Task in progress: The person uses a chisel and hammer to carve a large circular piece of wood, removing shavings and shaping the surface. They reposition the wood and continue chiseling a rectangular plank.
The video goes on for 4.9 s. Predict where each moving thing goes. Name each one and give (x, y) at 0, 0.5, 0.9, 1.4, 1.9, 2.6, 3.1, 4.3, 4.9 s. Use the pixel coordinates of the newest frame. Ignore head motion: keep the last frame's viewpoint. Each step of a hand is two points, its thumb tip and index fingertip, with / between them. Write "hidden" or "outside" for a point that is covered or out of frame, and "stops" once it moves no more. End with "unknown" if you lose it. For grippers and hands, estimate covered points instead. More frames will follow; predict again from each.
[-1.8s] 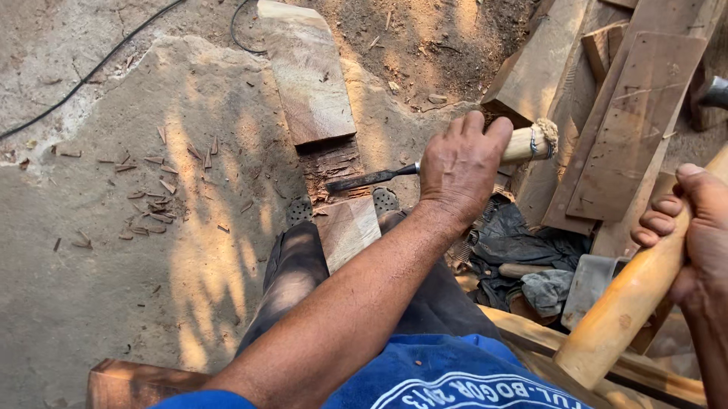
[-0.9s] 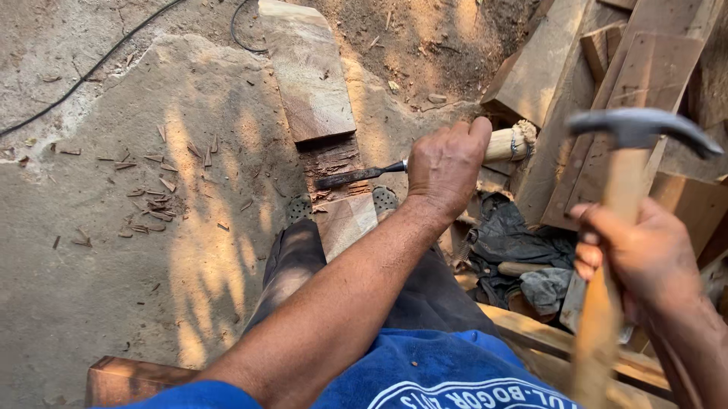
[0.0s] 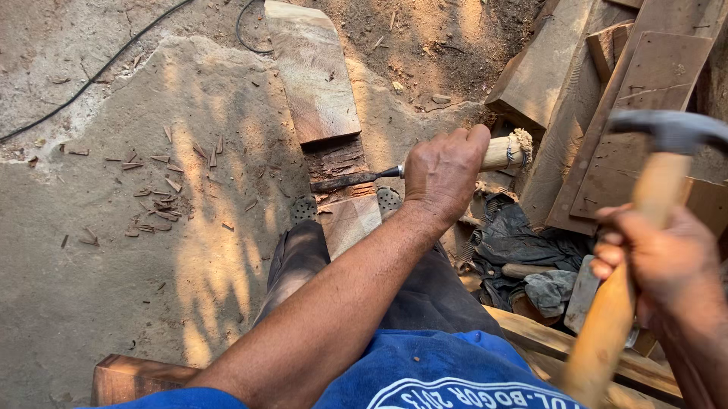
wood-handled chisel: (421, 167) (414, 179) (437, 181) (439, 178) (429, 177) (481, 154) (470, 144) (455, 155) (472, 156)
claw hammer with wooden handle: (639, 236) (600, 254) (639, 246) (649, 253) (608, 252) (683, 249) (650, 248) (628, 263) (670, 242)
left hand: (478, 146)/(474, 145) (464, 163)/(462, 161) (490, 165)/(493, 159) (488, 164)/(490, 160) (476, 167)/(477, 160) (538, 142)/(539, 137) (533, 138)/(533, 120) (503, 155)/(509, 140) (523, 142)/(528, 133)
right hand: (613, 220)/(613, 221) (571, 248)/(580, 248) (620, 215)/(634, 217) (625, 223)/(632, 224) (571, 230)/(572, 241) (651, 202)/(661, 212) (623, 214)/(633, 211) (597, 221)/(601, 223) (651, 202)/(656, 202)

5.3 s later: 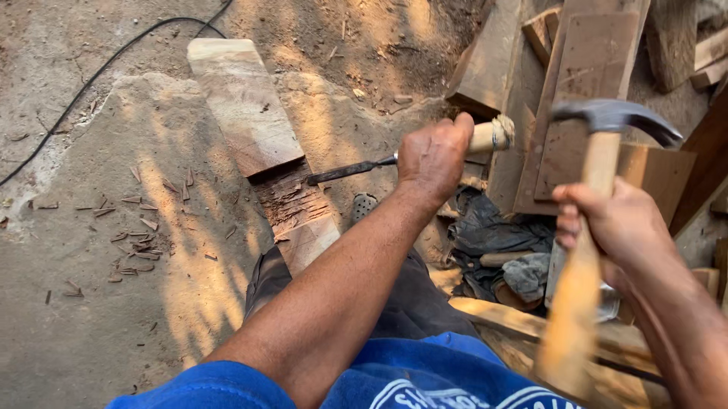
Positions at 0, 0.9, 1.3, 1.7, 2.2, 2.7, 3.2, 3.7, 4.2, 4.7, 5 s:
wood-handled chisel: (411, 157) (371, 158) (407, 176) (407, 171) (391, 174) (399, 177) (404, 173) (392, 181) (397, 180) (264, 217) (238, 223)
claw hammer with wooden handle: (588, 233) (562, 257) (627, 233) (564, 242) (544, 255) (560, 231) (569, 232) (582, 239) (576, 232) (550, 228) (455, 241)
left hand: (458, 142)/(459, 137) (432, 144)/(428, 138) (464, 164)/(463, 157) (440, 157)/(439, 154) (430, 163)/(429, 155) (442, 160)/(441, 159) (449, 154)/(447, 154) (447, 162)/(444, 160) (438, 165)/(436, 163) (286, 226)/(262, 216) (258, 230)/(241, 217)
right hand: (560, 193)/(566, 193) (529, 217)/(535, 218) (600, 190)/(611, 192) (534, 212)/(538, 214) (521, 212)/(525, 214) (543, 194)/(546, 198) (547, 198)/(547, 200) (548, 219)/(555, 215) (539, 215)/(548, 210) (516, 202)/(525, 204) (400, 222)/(419, 222)

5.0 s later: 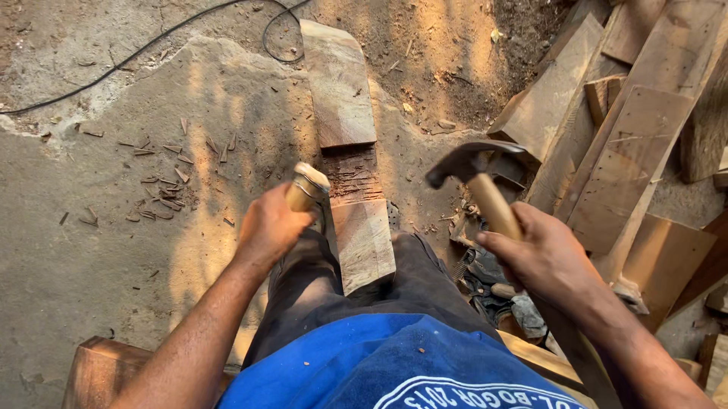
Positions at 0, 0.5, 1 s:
wood-handled chisel: (299, 199) (304, 238) (448, 176)
claw hammer with wooden handle: (532, 264) (489, 263) (617, 286)
left hand: (319, 210)/(301, 194) (365, 236)/(366, 195) (509, 179)/(502, 166)
right hand: (476, 233)/(493, 236) (440, 233)/(457, 236) (593, 249)/(597, 260)

